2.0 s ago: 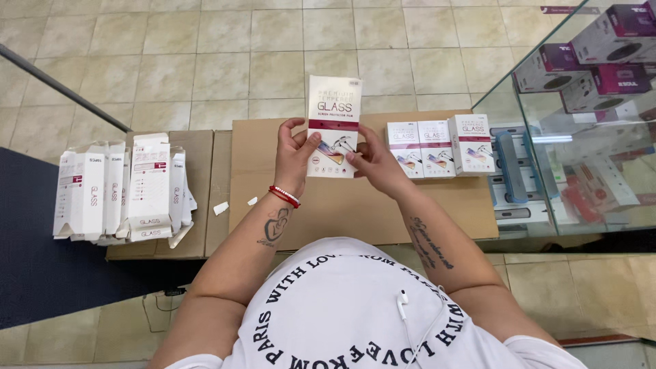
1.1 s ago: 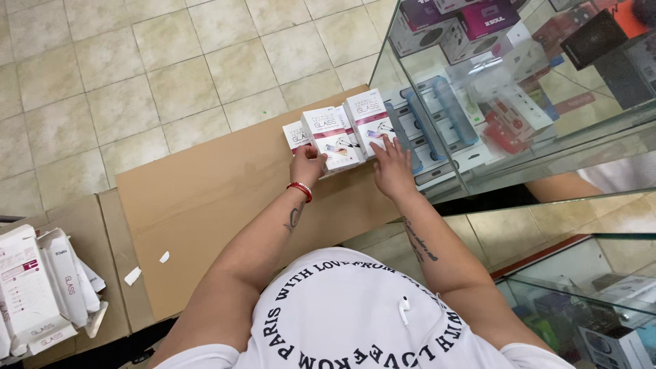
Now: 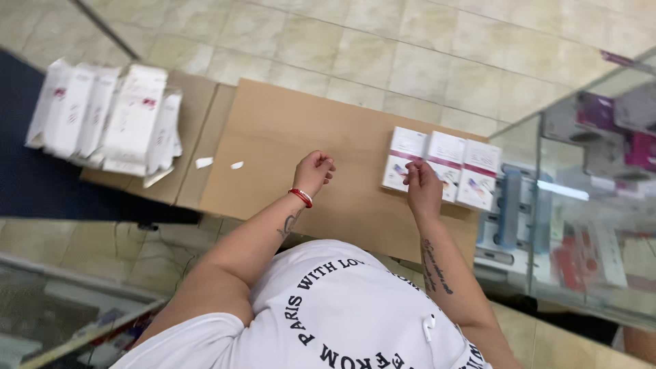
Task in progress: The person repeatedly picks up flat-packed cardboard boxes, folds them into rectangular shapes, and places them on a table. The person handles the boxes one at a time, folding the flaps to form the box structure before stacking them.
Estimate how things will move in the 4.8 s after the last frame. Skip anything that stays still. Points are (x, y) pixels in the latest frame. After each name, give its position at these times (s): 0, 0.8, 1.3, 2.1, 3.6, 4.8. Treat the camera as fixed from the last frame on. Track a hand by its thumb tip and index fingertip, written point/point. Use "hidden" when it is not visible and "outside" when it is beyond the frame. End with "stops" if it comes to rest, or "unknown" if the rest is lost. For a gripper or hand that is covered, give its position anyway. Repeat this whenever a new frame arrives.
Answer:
white and magenta screen protector box: (133, 118) (146, 108) (157, 94) (294, 130) (337, 159) (356, 135)
left hand: (330, 161)/(332, 162) (146, 145)/(94, 106) (144, 139)/(94, 92) (258, 132)/(249, 88) (336, 153)/(343, 134) (334, 143)/(318, 126)
right hand: (411, 169)/(405, 167) (203, 149)/(212, 172) (208, 148)/(209, 161) (299, 146)/(303, 136) (361, 159)/(367, 149) (319, 163)/(384, 119)

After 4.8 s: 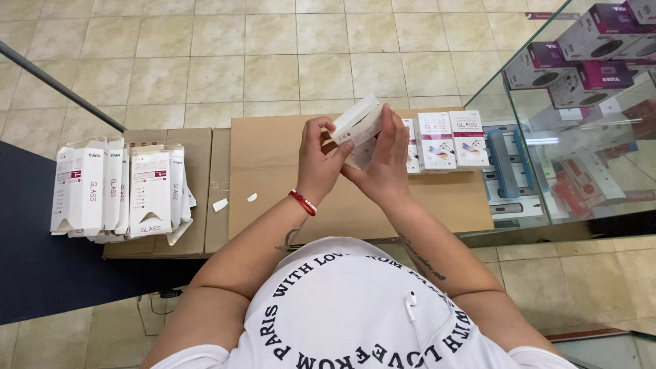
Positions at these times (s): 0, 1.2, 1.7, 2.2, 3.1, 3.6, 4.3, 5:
white and magenta screen protector box: (359, 131) (350, 146) (346, 138) (337, 134) (313, 130) (305, 138) (290, 143) (297, 145)
left hand: (348, 140)/(330, 129) (353, 146)/(337, 116) (341, 154)/(335, 114) (332, 153)/(324, 116) (298, 145)/(291, 118) (294, 139)/(291, 136) (271, 135)/(265, 114) (308, 169)/(280, 121)
right hand: (338, 162)/(388, 104) (334, 178)/(356, 131) (328, 166)/(346, 131) (326, 162)/(338, 148) (304, 162)/(311, 102) (289, 165)/(306, 111) (300, 142)/(315, 122) (300, 153)/(293, 122)

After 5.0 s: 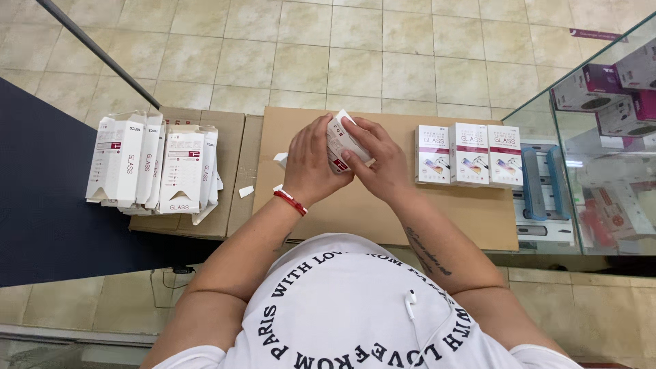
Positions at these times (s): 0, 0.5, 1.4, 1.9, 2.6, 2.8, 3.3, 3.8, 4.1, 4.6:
white and magenta screen protector box: (343, 144) (316, 122) (366, 144) (370, 145) (358, 144) (357, 144) (368, 140) stops
left hand: (348, 169)/(330, 117) (287, 112)/(301, 122) (350, 142)/(354, 108) (354, 145)/(355, 127) (340, 122)/(340, 125) (337, 121)/(341, 125) (357, 134)/(353, 99) (363, 142)/(364, 114) (356, 140)/(362, 112) (369, 146)/(364, 116)
right hand: (346, 152)/(345, 121) (353, 165)/(377, 114) (377, 142)/(396, 132) (384, 142)/(392, 150) (369, 149)/(394, 117) (356, 163)/(367, 131) (351, 171)/(368, 137) (351, 176)/(364, 126) (347, 177)/(365, 131) (348, 173)/(378, 136)

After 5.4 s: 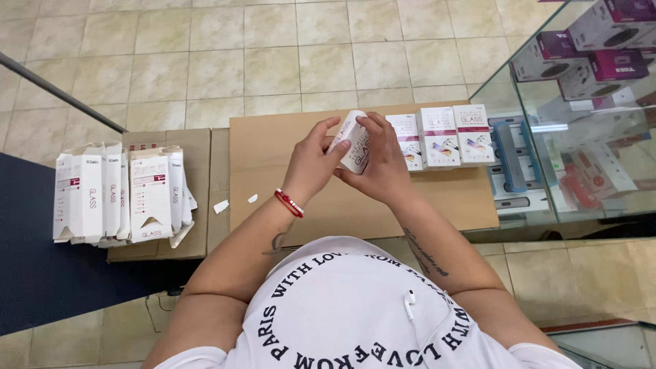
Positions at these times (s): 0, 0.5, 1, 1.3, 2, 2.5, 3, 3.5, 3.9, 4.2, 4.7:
white and magenta screen protector box: (353, 142) (398, 141) (419, 137) (432, 128) (406, 137) stops
white and magenta screen protector box: (79, 196) (79, 196) (79, 196) (79, 196) (79, 196) (79, 196) (79, 196) (79, 196) (80, 190) (112, 148) (281, 138)
left hand: (347, 148)/(340, 121) (386, 138)/(383, 128) (400, 123)/(397, 114) (408, 117)/(381, 103) (399, 142)/(390, 130) (379, 144)/(370, 141) (250, 179)/(259, 190) (111, 216)/(94, 198) (81, 213)/(55, 190) (102, 194)/(56, 171) (250, 172)/(218, 127)
right hand: (340, 167)/(361, 121) (377, 169)/(399, 124) (409, 176)/(436, 123) (422, 175)/(446, 133) (452, 158)/(455, 140) (436, 157)/(436, 144) (298, 177)/(296, 175) (195, 198)/(202, 203) (192, 201)/(198, 202) (204, 192)/(207, 194) (297, 137)/(301, 98)

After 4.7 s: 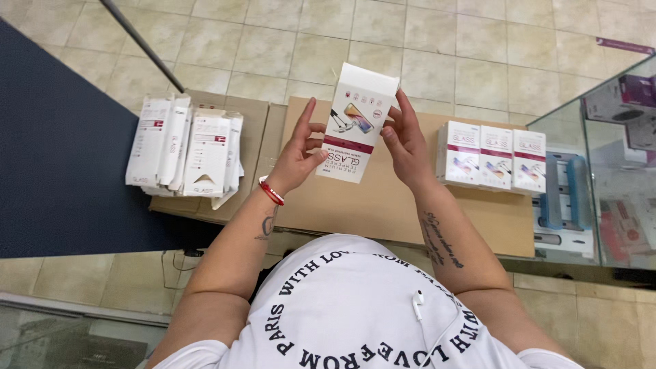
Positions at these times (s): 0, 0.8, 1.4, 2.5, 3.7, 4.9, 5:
white and magenta screen protector box: (356, 125) (433, 153) (437, 145) (428, 169) (427, 154) (439, 129) (443, 129)
left hand: (322, 151)/(306, 101) (428, 157)/(434, 111) (420, 151)/(424, 118) (434, 159)/(432, 139) (439, 148)/(420, 126) (396, 152)/(371, 116) (397, 146)/(380, 99)
right hand: (386, 126)/(401, 89) (448, 162)/(474, 124) (471, 146)/(514, 117) (405, 200)/(443, 132) (397, 183)/(438, 122) (452, 140)/(504, 115) (450, 142)/(479, 123)

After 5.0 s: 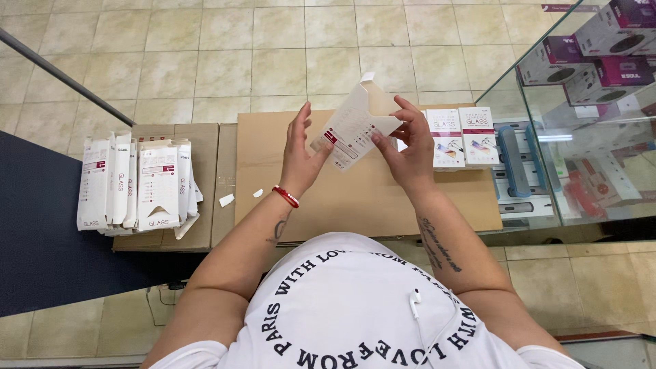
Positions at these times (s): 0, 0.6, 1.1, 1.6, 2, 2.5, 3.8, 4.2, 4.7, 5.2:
white and magenta screen protector box: (359, 125) (364, 139) (384, 125) (421, 133) (499, 128) (488, 128) (471, 137) stops
white and magenta screen protector box: (95, 181) (95, 181) (95, 181) (95, 181) (95, 181) (95, 181) (95, 181) (95, 181) (90, 173) (181, 140)
left hand: (330, 147)/(303, 106) (347, 129)/(343, 128) (397, 166)/(363, 100) (422, 136)/(413, 115) (421, 185)/(426, 154) (414, 179)/(423, 158) (246, 206)/(246, 190) (130, 216)/(113, 197) (104, 201)/(95, 206) (154, 173)/(148, 172)
right hand: (374, 135)/(394, 113) (367, 148)/(377, 137) (377, 146)/(400, 116) (429, 174)/(441, 144) (475, 157)/(495, 145) (469, 156)/(484, 144) (294, 142)/(297, 163) (202, 175)/(207, 191) (192, 185)/(196, 198) (223, 161)/(223, 140)

